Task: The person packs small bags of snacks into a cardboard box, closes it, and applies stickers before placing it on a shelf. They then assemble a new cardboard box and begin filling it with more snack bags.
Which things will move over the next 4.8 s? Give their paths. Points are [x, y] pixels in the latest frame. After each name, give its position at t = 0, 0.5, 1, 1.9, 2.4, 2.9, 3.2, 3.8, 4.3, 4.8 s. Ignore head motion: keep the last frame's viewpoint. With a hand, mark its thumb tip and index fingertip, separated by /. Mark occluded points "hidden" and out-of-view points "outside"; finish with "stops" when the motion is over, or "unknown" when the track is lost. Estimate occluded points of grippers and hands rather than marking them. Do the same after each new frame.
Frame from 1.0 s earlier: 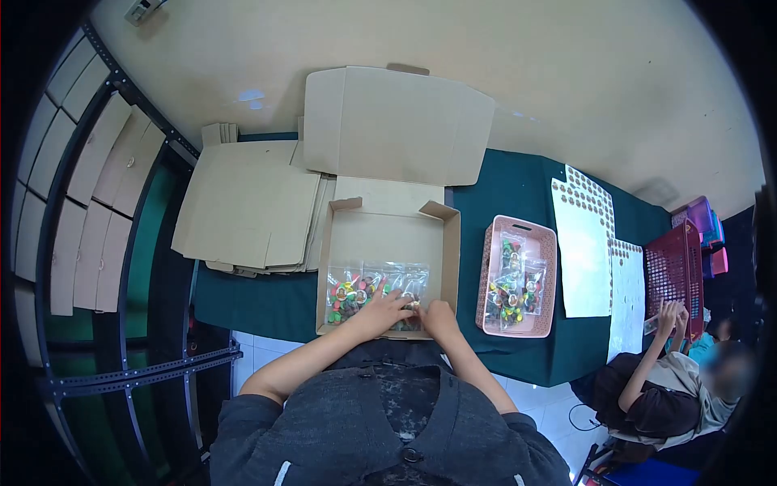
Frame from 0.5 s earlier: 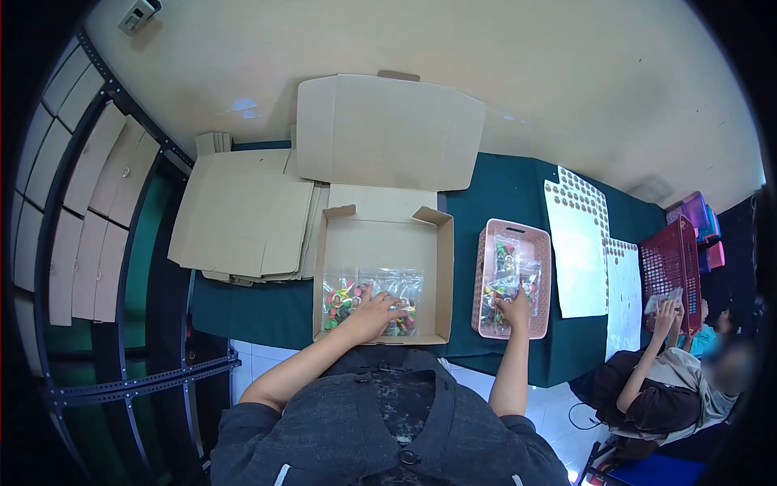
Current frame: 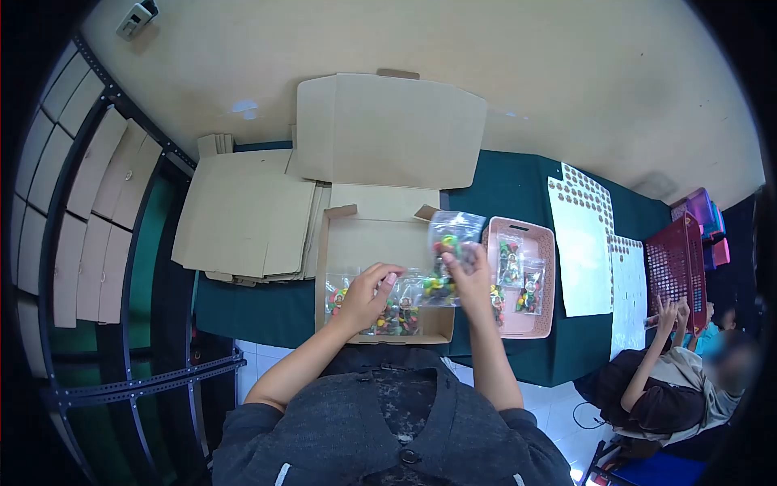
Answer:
clear zip bag of colorful snacks: [449, 258] [379, 262] [391, 269] [393, 280] [396, 288] [395, 291] [389, 293] [382, 291] [387, 290] [391, 292]
left hand: [397, 285]/[403, 269] [374, 277]/[373, 261] [386, 286]/[382, 263] [394, 308]/[381, 268] [396, 316]/[386, 271] [393, 317]/[384, 277] [390, 316]/[379, 276] [375, 297]/[375, 274] [381, 301]/[379, 273] [393, 318]/[379, 272]
right hand: [448, 256]/[459, 247] [383, 290]/[384, 263] [402, 276]/[394, 262] [403, 282]/[391, 277] [401, 291]/[395, 278] [396, 296]/[389, 285] [389, 302]/[384, 285] [387, 302]/[383, 286] [398, 299]/[388, 289] [394, 300]/[387, 288]

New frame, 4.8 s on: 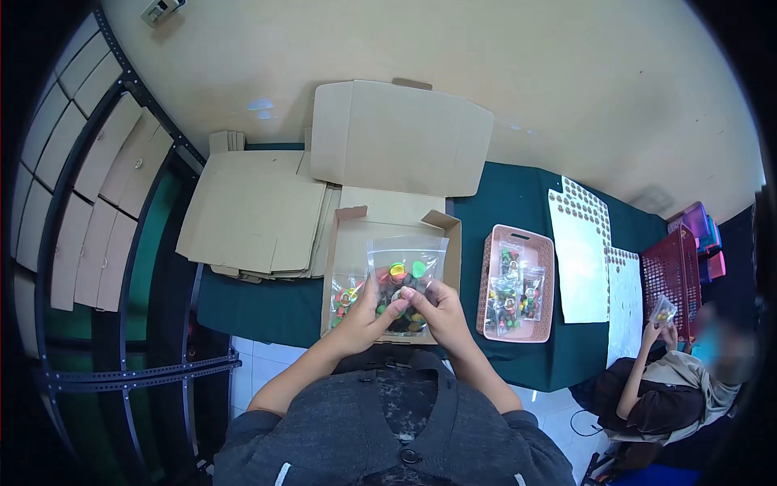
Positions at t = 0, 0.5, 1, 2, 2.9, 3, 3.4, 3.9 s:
clear zip bag of colorful snacks: [406, 284] [402, 290] [406, 300] [401, 294] [410, 301] [411, 294] [413, 267] [462, 269]
left hand: [406, 311]/[393, 267] [409, 314]/[402, 276] [374, 277]/[380, 260] [392, 291]/[400, 285] [384, 301]/[405, 299] [386, 299]/[405, 287] [429, 297]/[410, 247] [419, 300]/[427, 278]
right hand: [408, 293]/[400, 283] [422, 286]/[418, 279] [443, 279]/[428, 273] [413, 287]/[407, 285] [437, 299]/[429, 291] [444, 294]/[435, 286] [445, 286]/[434, 259] [465, 278]/[483, 255]

